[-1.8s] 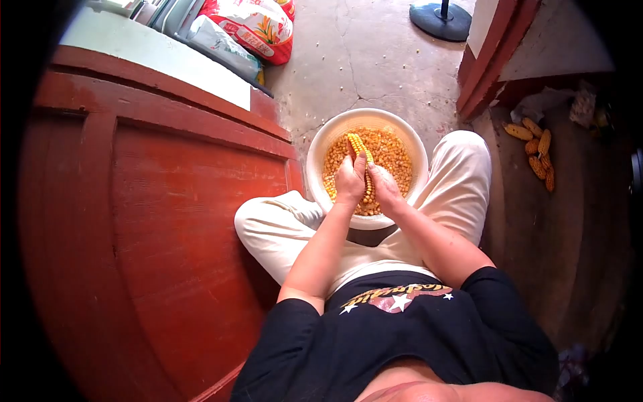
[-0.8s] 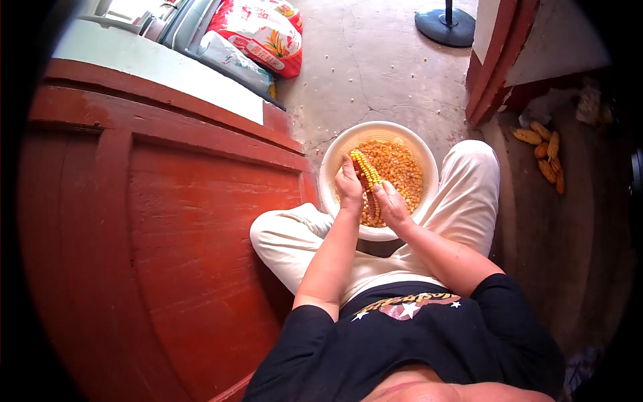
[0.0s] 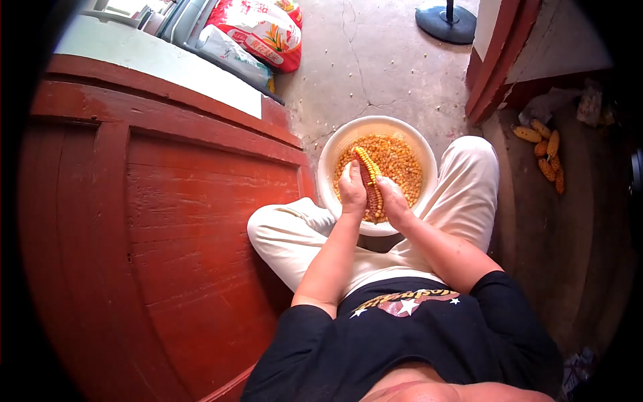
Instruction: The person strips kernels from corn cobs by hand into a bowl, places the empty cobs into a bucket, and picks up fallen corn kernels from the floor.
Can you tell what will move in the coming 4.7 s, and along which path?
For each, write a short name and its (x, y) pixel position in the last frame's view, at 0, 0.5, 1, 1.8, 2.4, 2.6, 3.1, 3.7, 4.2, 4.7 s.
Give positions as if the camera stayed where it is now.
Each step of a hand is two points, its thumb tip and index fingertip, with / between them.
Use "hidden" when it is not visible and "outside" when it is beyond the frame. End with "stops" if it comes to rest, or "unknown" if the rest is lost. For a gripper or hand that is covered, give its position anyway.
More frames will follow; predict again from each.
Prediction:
left hand: (357, 161)/(362, 161) (340, 153)/(358, 158) (357, 161)/(364, 169) (347, 156)/(363, 159) (361, 161)/(371, 164) (366, 164)/(374, 169) (377, 173)/(378, 173) (380, 186)/(372, 180) (361, 182)/(366, 183) (366, 175)/(365, 179)

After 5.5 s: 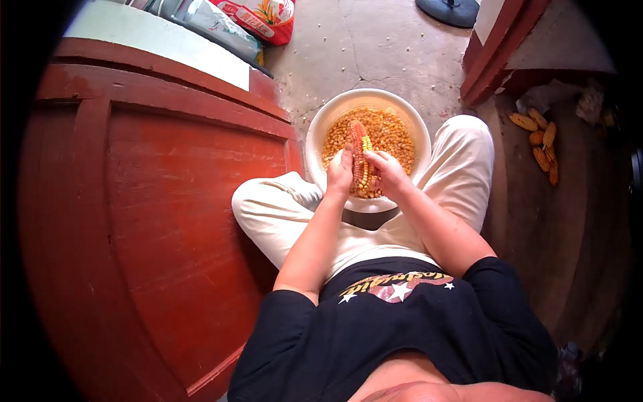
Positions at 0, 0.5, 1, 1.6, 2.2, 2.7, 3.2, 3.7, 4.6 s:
corn cob with red core: (360, 156) (359, 151) (357, 151) (357, 156) (358, 161) (367, 155) (370, 150) (384, 160) (382, 157)
left hand: (349, 146)/(356, 150) (341, 142)/(356, 146) (343, 140)/(357, 146) (342, 152)/(352, 156) (344, 156)/(355, 167) (359, 157)/(363, 162) (367, 160)/(362, 156) (383, 171)/(379, 167) (366, 167)/(371, 168)
right hand: (368, 152)/(364, 155) (362, 158)/(363, 153) (361, 161)/(361, 155) (362, 161)/(361, 158) (365, 162)/(362, 161) (378, 153)/(373, 153) (378, 149)/(375, 148) (393, 129)/(381, 132) (402, 122)/(386, 130)

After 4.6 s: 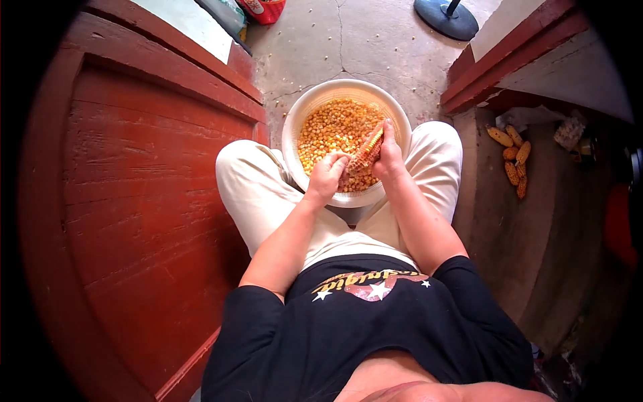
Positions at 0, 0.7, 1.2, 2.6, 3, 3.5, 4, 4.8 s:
corn cob with red core: (367, 152) (360, 159) (354, 159) (420, 120) (375, 142) stops
white plastic colander bowl: (347, 143) (347, 143) (347, 143) (335, 134) (286, 124) (336, 120) (331, 94) (493, 154)
left hand: (348, 160)/(352, 161) (349, 147)/(348, 153) (345, 135)/(343, 141) (307, 178)/(309, 165) (266, 185)/(262, 170) (298, 164)/(294, 156) (300, 140)/(299, 141) (419, 134)/(428, 126)
right hand: (391, 119)/(373, 124) (369, 128)/(355, 139) (361, 132)/(347, 142) (445, 100)/(426, 103) (412, 117)/(416, 115) (417, 129)/(397, 141) (387, 151)/(382, 146) (443, 255)/(425, 220)

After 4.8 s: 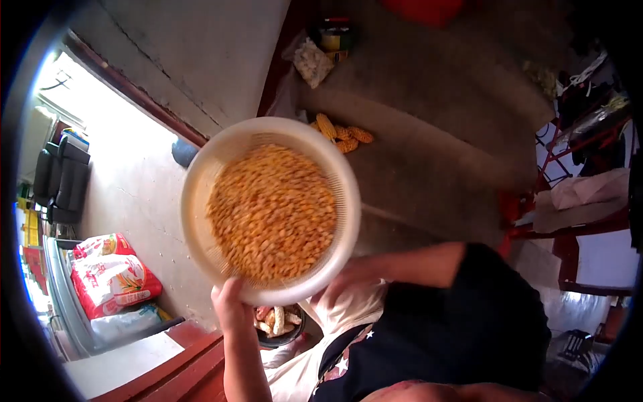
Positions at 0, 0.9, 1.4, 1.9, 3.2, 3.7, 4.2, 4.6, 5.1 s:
white plastic colander bowl: (270, 211) (397, 78) (392, 82) stops
gray bucket with black rim: (276, 324) (276, 324) (276, 324) (276, 324) (276, 324) (276, 324) (250, 290) (239, 288) (210, 281)
pale yellow stripped corn cob: (278, 296) (278, 296) (279, 306) (264, 295) (266, 296) (274, 305) stops
left hand: (236, 278)/(237, 264) (242, 293)/(240, 292) (273, 298)/(268, 296) (257, 304)/(244, 299) (263, 300)/(249, 297) (269, 319)/(270, 321) (273, 318)/(273, 318) (268, 322)/(265, 320) (236, 316)/(234, 319)
right hand: (330, 279)/(306, 281) (412, 92)/(407, 97) (277, 221)/(275, 226) (252, 299)/(254, 296) (263, 232)/(261, 237) (320, 130)/(318, 135) (278, 265)/(284, 265) (265, 263)/(266, 259) (227, 255)/(225, 255)

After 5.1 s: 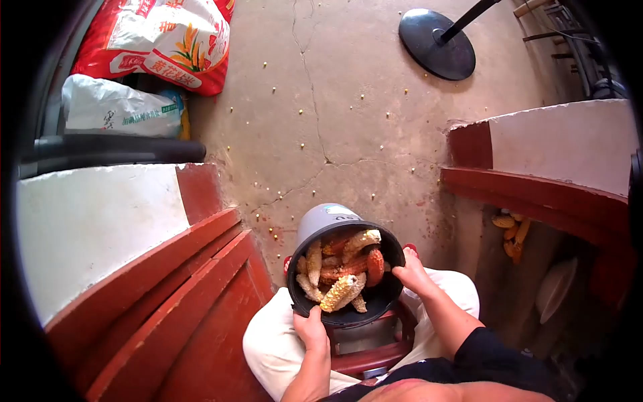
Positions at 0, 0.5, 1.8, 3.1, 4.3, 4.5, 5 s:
gray bucket with black rim: (344, 267) (342, 301) outside outside stops
left hand: (317, 307)/(306, 297) (284, 320)/(282, 315) outside (324, 7)/(321, 4) (334, 4)/(338, 4) (342, 7)/(346, 7) (348, 45)/(351, 48)
right hand: (396, 268)/(387, 255) (404, 319)/(401, 305) outside (350, 1)/outside outside outside (430, 78)/(434, 81)

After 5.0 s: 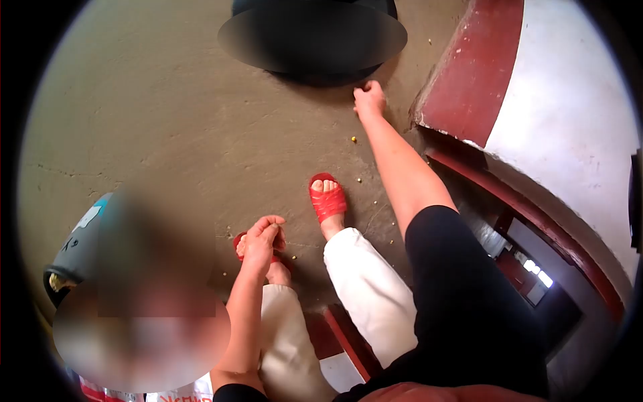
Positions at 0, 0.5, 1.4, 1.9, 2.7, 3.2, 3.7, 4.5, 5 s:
handful of corn kernels: hidden hidden (307, 91) (285, 67) hidden hidden hidden hidden hidden
yellow corn kernel: (354, 139) (354, 139) (354, 139) (354, 139) (358, 159) (361, 173) hidden hidden hidden
left hand: (276, 224)/(283, 223) (337, 132)/(341, 138) (308, 81)/(312, 81) (288, 55)/(291, 56) (338, 80)/(339, 77) (335, 146)/(336, 154) (327, 103)/(331, 101) outside (436, 31)/(422, 32)
right hand: (359, 90)/(364, 89) (428, 53)/(431, 41) (392, 50)/(393, 45) (364, 76)/(367, 71) (354, 142)/(354, 139) (364, 171)/(368, 171) (376, 231)/(377, 223) (384, 234)/(386, 231) (421, 243)/(420, 239)

